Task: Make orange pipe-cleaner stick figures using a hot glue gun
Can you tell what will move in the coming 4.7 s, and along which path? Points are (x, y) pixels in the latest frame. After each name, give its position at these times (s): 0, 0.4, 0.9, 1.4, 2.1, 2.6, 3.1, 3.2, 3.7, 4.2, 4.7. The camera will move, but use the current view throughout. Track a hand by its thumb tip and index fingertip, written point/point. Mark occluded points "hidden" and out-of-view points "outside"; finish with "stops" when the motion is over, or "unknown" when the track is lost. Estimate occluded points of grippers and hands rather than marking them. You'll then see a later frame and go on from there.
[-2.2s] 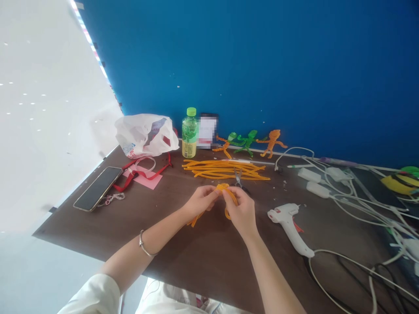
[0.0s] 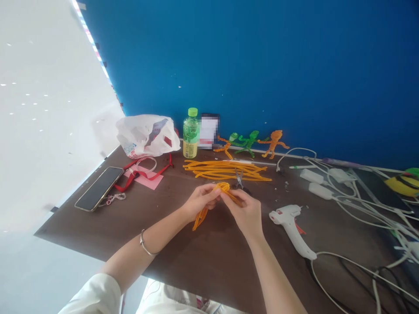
left hand: (220, 190)/(223, 194) (221, 191)/(221, 190) (221, 191)/(222, 199) (219, 188)/(221, 199) (221, 193)/(222, 182) (218, 191)/(219, 180) (218, 186)/(218, 183) (218, 185)/(219, 186) (219, 188)/(221, 194) (223, 194)/(223, 193) (221, 193)/(221, 187)

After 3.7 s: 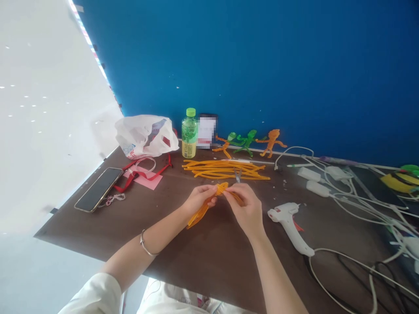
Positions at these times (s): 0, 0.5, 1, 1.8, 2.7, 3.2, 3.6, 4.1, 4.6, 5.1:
orange pipe-cleaner figure in progress: (221, 188) (224, 187) (222, 188) (222, 191) (222, 197) (223, 198) (223, 195) (223, 200) (222, 197) (222, 187)
left hand: (218, 187)/(220, 193) (222, 193)/(222, 191) (220, 191)/(220, 186) (217, 196)/(224, 190) (220, 199)/(223, 199) (219, 198)/(223, 201) (217, 198)/(222, 200) (217, 202)/(218, 206) (218, 198)/(220, 201) (215, 197)/(222, 191)
right hand: (226, 191)/(227, 191) (228, 192)/(230, 193) (227, 194)/(226, 194) (225, 195)/(221, 188) (226, 199)/(219, 194) (225, 197)/(219, 195) (224, 196)/(219, 192) (223, 200)/(219, 201) (224, 196)/(220, 197) (224, 195)/(223, 193)

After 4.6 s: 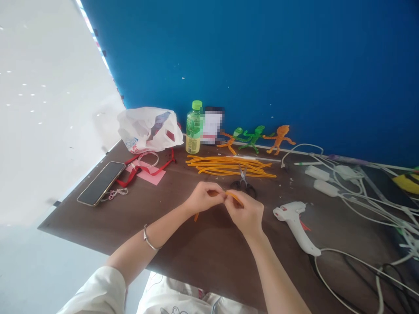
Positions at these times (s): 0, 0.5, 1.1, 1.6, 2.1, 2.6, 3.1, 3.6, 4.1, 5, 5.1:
orange pipe-cleaner figure in progress: (228, 194) (229, 184) stops
left hand: (224, 195)/(225, 198) (221, 194)/(229, 189) (221, 191)/(226, 183) (222, 189)/(227, 183) (229, 190)/(229, 185) (231, 192)/(227, 189) (227, 187)/(228, 183) (227, 188)/(230, 182) (224, 191)/(229, 185) (224, 184)/(227, 193) (224, 184)/(226, 194)
right hand: (230, 194)/(225, 194) (231, 193)/(229, 191) (231, 191)/(229, 190) (233, 190)/(234, 188) (237, 192)/(232, 189) (234, 190)/(233, 190) (236, 190)/(232, 187) (237, 191)/(231, 186) (233, 191)/(231, 192) (232, 189)/(232, 188) (233, 188)/(233, 187)

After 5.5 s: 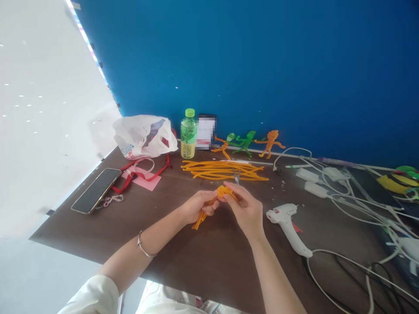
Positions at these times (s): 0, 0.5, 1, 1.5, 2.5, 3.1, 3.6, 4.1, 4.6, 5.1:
orange pipe-cleaner figure in progress: (223, 192) (221, 194) (222, 195) (219, 188) (222, 192) (224, 195) (229, 204) (223, 197) (221, 187) (221, 190)
left hand: (218, 192)/(221, 200) (218, 190)/(218, 201) (218, 190)/(219, 201) (220, 193)/(224, 186) (221, 194)/(228, 194) (220, 194)/(220, 198) (225, 206)/(221, 205) (223, 200)/(219, 199) (216, 185)/(216, 194) (215, 186)/(222, 199)
right hand: (227, 193)/(226, 184) (224, 198)/(222, 188) (222, 198)/(227, 192) (224, 193)/(223, 191) (227, 191)/(223, 197) (231, 192)/(227, 192) (233, 194)/(233, 205) (231, 190)/(229, 197) (224, 193)/(224, 195) (225, 193)/(223, 188)

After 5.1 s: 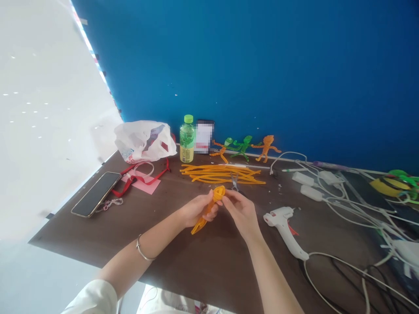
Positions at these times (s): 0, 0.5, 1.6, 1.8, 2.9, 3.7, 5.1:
orange pipe-cleaner figure in progress: (218, 194) (218, 192) (218, 193) (218, 195) (217, 191) (217, 194) (216, 204)
left hand: (213, 189)/(219, 203) (219, 196)/(222, 191) (215, 193)/(216, 189) (215, 194)/(216, 191) (215, 193)/(219, 195) (216, 194)/(218, 198) (213, 200)/(208, 203)
right hand: (222, 196)/(220, 191) (220, 196)/(221, 197) (224, 197)/(222, 196) (222, 197)/(221, 198) (223, 195)/(222, 194) (223, 196)/(222, 199) (224, 202)/(226, 204)

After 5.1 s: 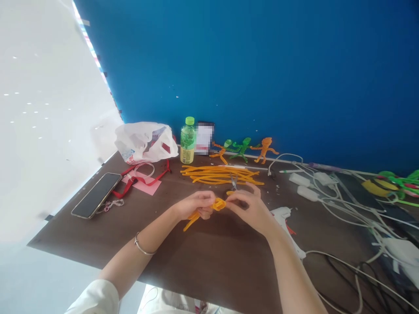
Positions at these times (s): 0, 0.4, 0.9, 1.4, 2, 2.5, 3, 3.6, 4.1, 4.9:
orange pipe-cleaner figure in progress: (218, 205) (224, 208) (217, 194) (220, 194) (220, 196) (220, 199) (219, 200) (218, 203) (219, 206) (218, 195)
left hand: (215, 201)/(210, 205) (224, 214)/(222, 209) (215, 200)/(217, 192) (219, 196)/(225, 192) (220, 199)/(225, 194) (218, 195)/(225, 197) (217, 194)/(221, 204) (217, 195)/(221, 204) (217, 198)/(220, 211) (218, 199)/(216, 189)
right hand: (226, 203)/(227, 205) (227, 197)/(235, 204) (224, 202)/(218, 200) (227, 203)/(218, 201) (229, 205)/(219, 204) (225, 201)/(222, 202) (225, 201)/(220, 196) (223, 199)/(221, 199) stops

